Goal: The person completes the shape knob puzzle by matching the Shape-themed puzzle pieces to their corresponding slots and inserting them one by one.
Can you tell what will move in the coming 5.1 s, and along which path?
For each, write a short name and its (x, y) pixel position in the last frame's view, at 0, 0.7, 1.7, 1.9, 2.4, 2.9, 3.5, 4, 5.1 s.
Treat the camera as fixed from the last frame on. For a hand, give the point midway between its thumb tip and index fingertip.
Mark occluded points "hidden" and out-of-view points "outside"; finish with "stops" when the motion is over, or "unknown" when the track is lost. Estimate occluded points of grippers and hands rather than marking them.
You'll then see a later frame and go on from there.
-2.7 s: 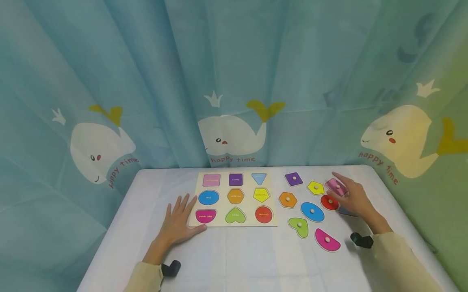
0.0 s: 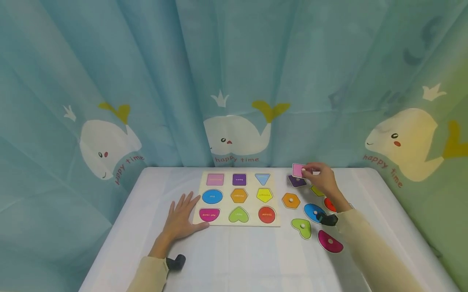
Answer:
pink rectangle puzzle piece: (301, 170) (251, 173) (215, 178) stops
right hand: (305, 171) (253, 173) (215, 177) (215, 178) (215, 179) (215, 179) (234, 176) (265, 175) (298, 176)

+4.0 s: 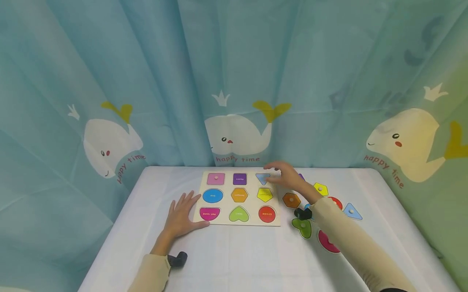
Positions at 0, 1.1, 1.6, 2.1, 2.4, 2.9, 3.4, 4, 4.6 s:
purple square puzzle piece: (301, 176) (298, 179) (298, 180) (298, 180) (298, 180) (298, 180) (297, 179) (288, 172) (268, 167)
right hand: (265, 175) (299, 176) (299, 179) (299, 180) (299, 180) (299, 180) (298, 178) (290, 171) (270, 167)

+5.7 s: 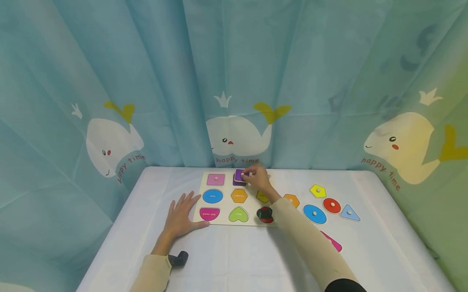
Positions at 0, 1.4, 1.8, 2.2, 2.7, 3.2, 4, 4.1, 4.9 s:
right hand: (243, 175) (240, 179) (240, 180) (240, 180) (240, 179) (250, 175) (295, 175) (301, 176) (344, 197)

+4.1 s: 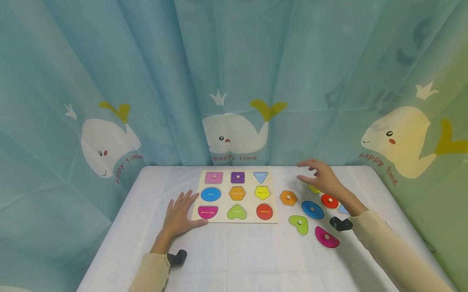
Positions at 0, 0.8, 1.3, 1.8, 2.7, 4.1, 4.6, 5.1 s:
light blue triangle puzzle piece: (343, 210) (343, 210) (346, 207) (346, 207) (346, 208) (335, 184) (317, 172) (296, 167)
right hand: (299, 173) (342, 193) (348, 205) (348, 207) (347, 208) (337, 184) (320, 172) (299, 168)

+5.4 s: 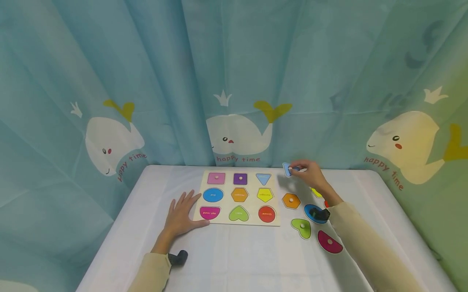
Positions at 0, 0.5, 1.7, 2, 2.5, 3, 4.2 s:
light blue triangle puzzle piece: (288, 170) (273, 171) (262, 178) stops
right hand: (291, 170) (276, 171) (264, 177) (264, 178) (264, 178) (264, 179) (294, 180)

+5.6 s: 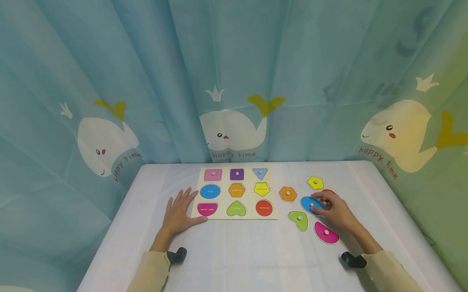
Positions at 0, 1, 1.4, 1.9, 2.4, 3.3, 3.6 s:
blue oval puzzle piece: (312, 205) (312, 206) (312, 206) (309, 195) (296, 184) (264, 173) (253, 173)
right hand: (312, 203) (313, 206) (312, 206) (309, 195) (298, 184) (265, 174) (253, 174)

